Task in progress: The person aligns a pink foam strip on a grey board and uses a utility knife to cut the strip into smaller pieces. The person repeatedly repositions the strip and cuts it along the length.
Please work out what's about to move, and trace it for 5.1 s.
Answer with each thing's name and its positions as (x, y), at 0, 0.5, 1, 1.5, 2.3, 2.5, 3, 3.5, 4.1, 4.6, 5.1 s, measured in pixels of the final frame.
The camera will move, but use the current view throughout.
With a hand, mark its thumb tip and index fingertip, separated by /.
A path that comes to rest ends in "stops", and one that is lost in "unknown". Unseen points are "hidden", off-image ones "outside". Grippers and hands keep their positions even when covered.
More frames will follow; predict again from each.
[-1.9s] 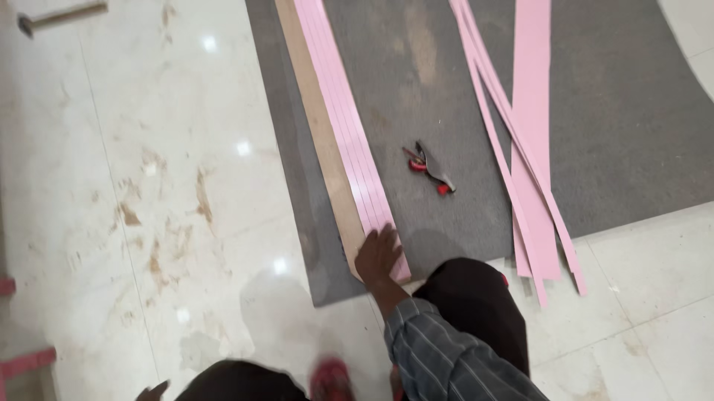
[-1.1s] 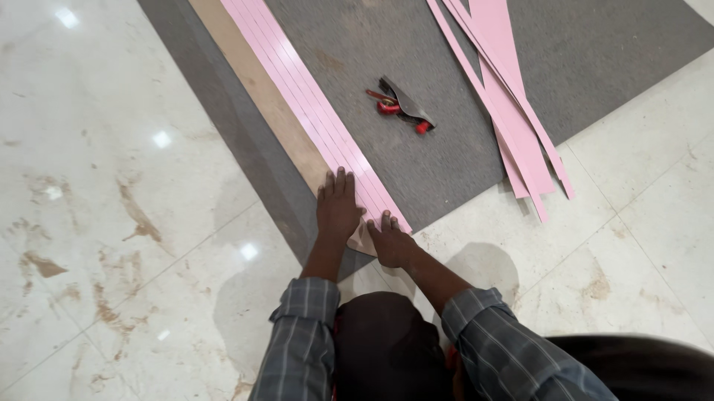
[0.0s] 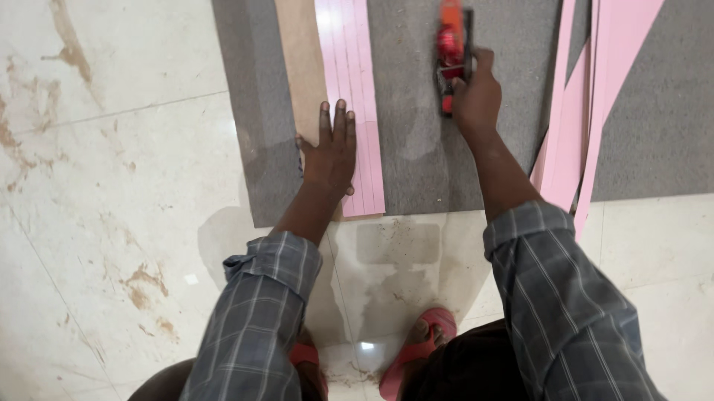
small red and black hand plane: (453, 58) (413, 141) (411, 141) (449, 147) (459, 154) (464, 140) (479, 149) (480, 144) (403, 187) (411, 177) (409, 201)
left hand: (350, 193)/(349, 114) (350, 194)/(351, 112) (350, 195)/(350, 114) (349, 197)/(350, 114) (350, 198)/(352, 114) (350, 198)/(352, 115) (349, 196)/(353, 114) (353, 197)/(356, 112) (356, 198)/(366, 116) (396, 172)/(371, 120) (381, 165)/(371, 132)
right hand: (453, 76)/(468, 45) (436, 152)/(436, 152) (393, 143)/(402, 119) (466, 156)/(469, 135) (442, 165)/(439, 157) (437, 166)/(471, 140) (507, 165)/(506, 150) (456, 167)/(489, 151) (411, 206)/(416, 191) (403, 187)/(410, 165) (404, 187)/(400, 182)

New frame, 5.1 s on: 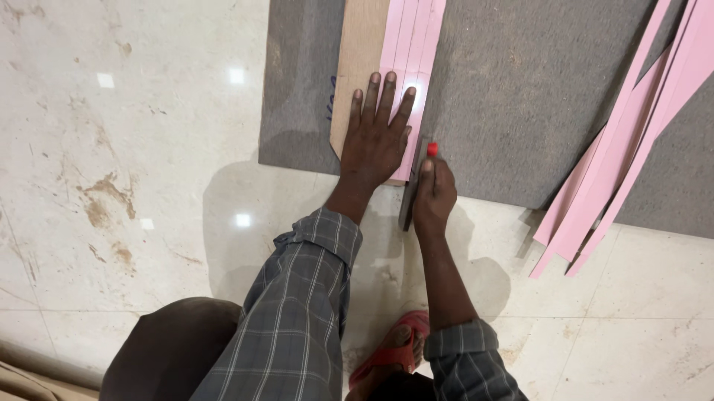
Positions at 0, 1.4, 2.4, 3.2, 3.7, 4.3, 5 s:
small red and black hand plane: (419, 182) (407, 201) (414, 185) (413, 192) (414, 188) (424, 151) (437, 117)
left hand: (412, 127)/(414, 83) (407, 109)/(412, 66) (406, 104)/(416, 61) (410, 105)/(416, 62) (410, 105)/(417, 60) stops
right hand: (430, 158)/(426, 153) (420, 172)/(416, 176) (426, 153)/(423, 161) (425, 156)/(422, 161) (427, 156)/(422, 162) (435, 114)/(432, 122) (447, 70)/(439, 84)

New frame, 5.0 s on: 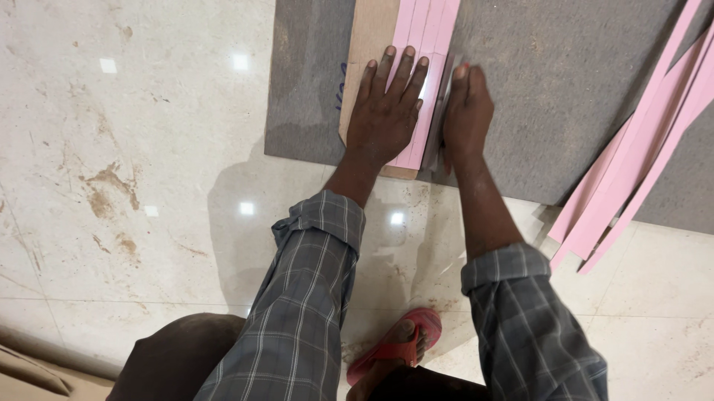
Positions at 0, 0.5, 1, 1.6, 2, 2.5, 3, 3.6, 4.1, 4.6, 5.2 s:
small red and black hand plane: (450, 115) (425, 189) (435, 157) (429, 171) (431, 166) (454, 92) (438, 141) (426, 186) (431, 166) (429, 173) (429, 179)
left hand: (425, 96)/(428, 51) (426, 102)/(428, 53) (425, 97)/(426, 49) (425, 95)/(426, 47) (427, 93)/(428, 45) (426, 94)/(428, 44) (428, 97)/(431, 46) (426, 94)/(430, 45) (428, 83)/(430, 27) (425, 87)/(430, 33) (426, 93)/(430, 44)
right hand: (462, 66)/(453, 80) (435, 161)/(428, 171) (445, 123)/(441, 132) (443, 131)/(439, 138) (443, 123)/(442, 121) (465, 48)/(461, 59) (450, 116)/(446, 106) (437, 160)/(429, 165) (442, 140)/(436, 149) (442, 143)/(435, 148) (442, 148)/(434, 156)

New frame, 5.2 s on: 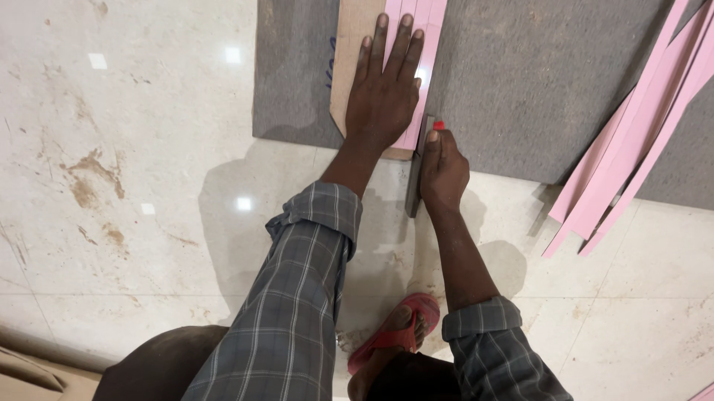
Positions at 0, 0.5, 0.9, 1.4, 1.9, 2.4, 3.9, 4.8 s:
small red and black hand plane: (423, 165) (423, 163) (445, 83) (452, 43) (447, 70) (423, 152) outside (453, 61)
left hand: (417, 76)/(420, 25) (421, 73)/(421, 21) (420, 72)/(421, 19) (419, 72)/(420, 20) (419, 69)/(420, 18) (419, 72)/(420, 18) (410, 64)/(418, 13) (410, 64)/(416, 16)
right hand: (435, 133)/(428, 142) (434, 130)/(428, 137) (458, 45)/(450, 55) (467, 1)/(458, 13) (458, 17)/(455, 22) (438, 112)/(431, 119) outside (451, 86)/(486, 61)

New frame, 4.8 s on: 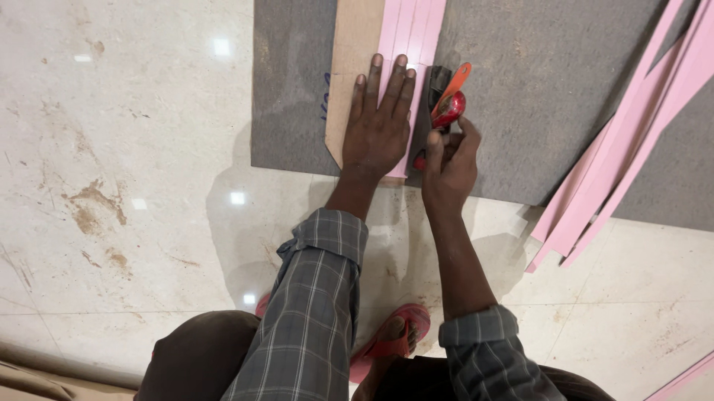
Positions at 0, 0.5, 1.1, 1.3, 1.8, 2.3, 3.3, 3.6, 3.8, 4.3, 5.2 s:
small red and black hand plane: (442, 114) (458, 117) (463, 51) (451, 51) (444, 38) (423, 144) (429, 123) (429, 113) (419, 171) (419, 160) (436, 104)
left hand: (402, 112)/(408, 71) (402, 112)/(408, 67) (399, 113)/(410, 66) (400, 110)/(409, 63) (402, 108)/(410, 62) (401, 112)/(408, 65) (400, 106)/(412, 58) (401, 105)/(411, 56) (402, 101)/(412, 54) (398, 102)/(408, 57) (400, 108)/(406, 61)
right hand: (440, 136)/(471, 114) (471, 112)/(477, 88) (482, 45)/(474, 26) (473, 39)/(463, 29) outside (428, 131)/(437, 102) (438, 100)/(440, 78) (441, 89)/(450, 61) (428, 154)/(428, 134) (433, 130)/(436, 103) (452, 69)/(456, 38)

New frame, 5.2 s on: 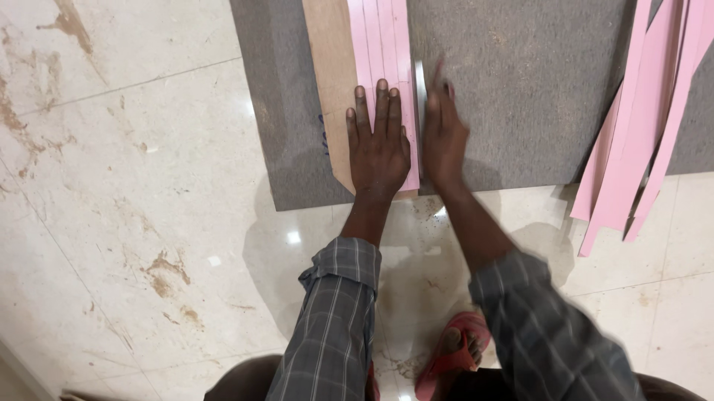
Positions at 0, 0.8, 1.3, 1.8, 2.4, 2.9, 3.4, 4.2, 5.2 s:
small red and black hand plane: (428, 115) (425, 73) (461, 187) (517, 192) (440, 130) (441, 124) (459, 119) (465, 98) (427, 65)
left hand: (402, 126)/(394, 83) (401, 124)/(393, 81) (399, 128)/(391, 87) (399, 125)/(391, 84) (401, 122)/(394, 79) (402, 120)/(394, 79) (392, 142)/(400, 70) (385, 130)/(392, 16) outside
right hand: (432, 81)/(432, 50) (427, 36)/(422, 19) (449, 183)/(462, 161) (495, 175)/(493, 166) (446, 54)/(460, 43) (431, 141)/(445, 117) (456, 108)/(473, 89) (447, 85)/(470, 50) (421, 54)/(425, 45)

